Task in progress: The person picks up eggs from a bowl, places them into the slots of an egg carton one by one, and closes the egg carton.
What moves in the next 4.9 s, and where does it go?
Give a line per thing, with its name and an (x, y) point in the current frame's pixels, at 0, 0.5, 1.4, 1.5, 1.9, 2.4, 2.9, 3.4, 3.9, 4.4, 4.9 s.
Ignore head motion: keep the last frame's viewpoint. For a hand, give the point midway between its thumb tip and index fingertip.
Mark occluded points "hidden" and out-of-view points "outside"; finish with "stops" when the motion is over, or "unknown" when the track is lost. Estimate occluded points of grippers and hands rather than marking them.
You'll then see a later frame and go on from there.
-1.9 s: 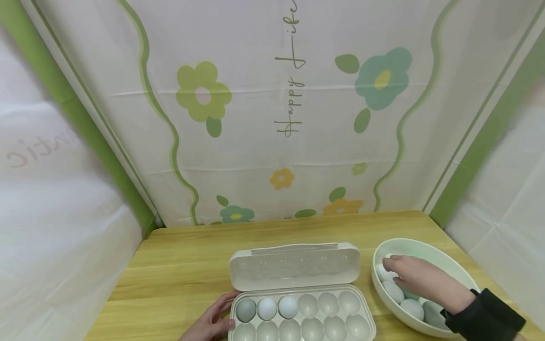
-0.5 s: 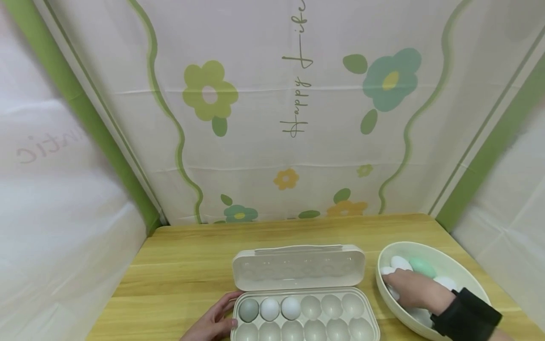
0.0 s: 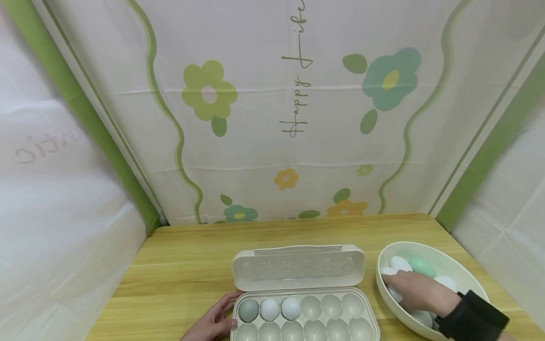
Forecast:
white egg: (397, 292) (396, 289) (387, 280) (382, 280) (362, 289) (339, 295) (318, 301) (310, 304) stops
right hand: (394, 295) (395, 298) (385, 287) (380, 287) (359, 296) (335, 303) (318, 309) (309, 311) stops

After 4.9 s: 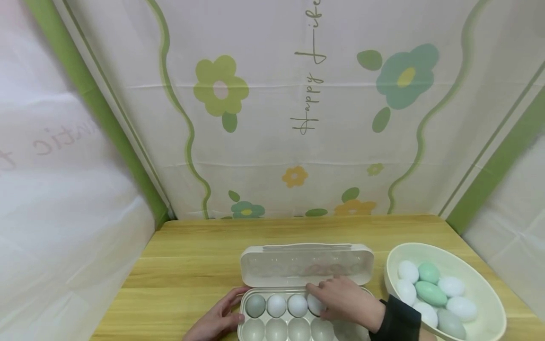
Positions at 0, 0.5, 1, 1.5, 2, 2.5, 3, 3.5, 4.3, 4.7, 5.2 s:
white egg: (406, 292) (406, 292) hidden hidden hidden (405, 290) (404, 290) (403, 289) (404, 287) (406, 283) (399, 281)
right hand: (319, 312) (333, 310) (358, 302) (387, 297) (408, 295) (407, 296) (404, 294) (402, 293) (405, 292) (408, 290) (402, 289)

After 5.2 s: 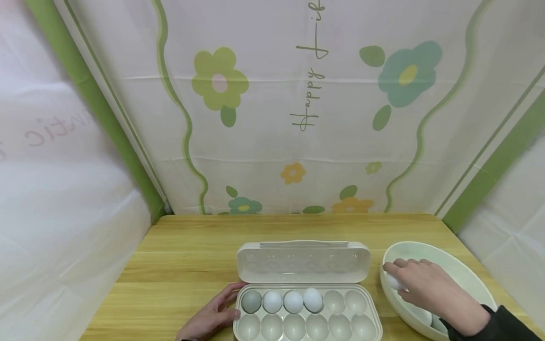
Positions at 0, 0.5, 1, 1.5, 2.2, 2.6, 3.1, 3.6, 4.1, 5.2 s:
white egg: (395, 279) (389, 283) (374, 294) (355, 302) (337, 301) stops
right hand: (398, 288) (390, 291) (373, 299) (356, 310) (339, 309) (336, 311) (335, 309) (337, 307) (355, 290) (376, 276)

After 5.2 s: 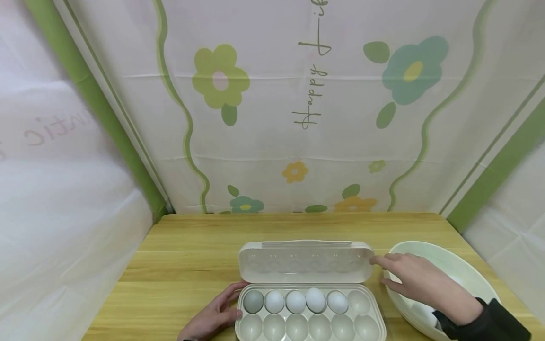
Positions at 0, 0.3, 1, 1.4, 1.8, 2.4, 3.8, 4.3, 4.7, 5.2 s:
white egg: (407, 270) (407, 270) (407, 270) (407, 270) (406, 268) (405, 268) (400, 260) (400, 258) (400, 265) (385, 279)
right hand: (380, 276) (386, 276) (399, 274) (408, 269) (405, 269) (405, 269) (398, 264) (398, 259) (399, 268) (383, 282)

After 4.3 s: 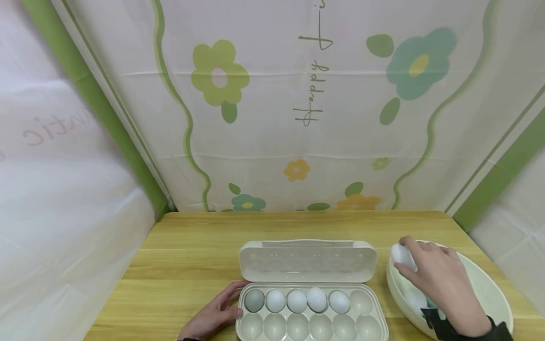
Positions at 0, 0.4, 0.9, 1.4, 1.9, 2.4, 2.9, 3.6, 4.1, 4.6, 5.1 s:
white egg: (404, 258) (403, 265) (388, 280) (360, 293) (358, 297) stops
right hand: (402, 259) (403, 268) (386, 283) (358, 298) (356, 302) (358, 302) (359, 301) (361, 302) (359, 301) (364, 286) (397, 272)

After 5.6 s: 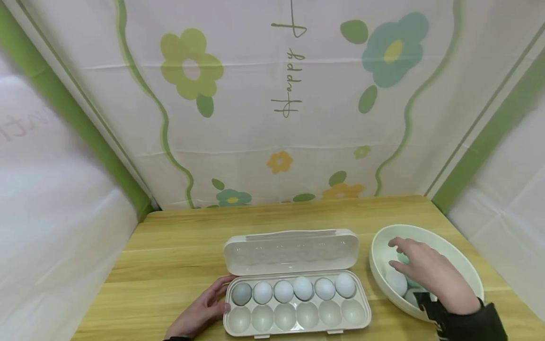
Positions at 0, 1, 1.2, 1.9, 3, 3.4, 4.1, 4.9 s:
white egg: (396, 281) (396, 281) (395, 280) (394, 278) (403, 256) (400, 258) (355, 266) (305, 267)
right hand: (392, 259) (392, 271) (390, 273) (391, 279) (400, 257) (400, 261) (352, 269) (301, 270)

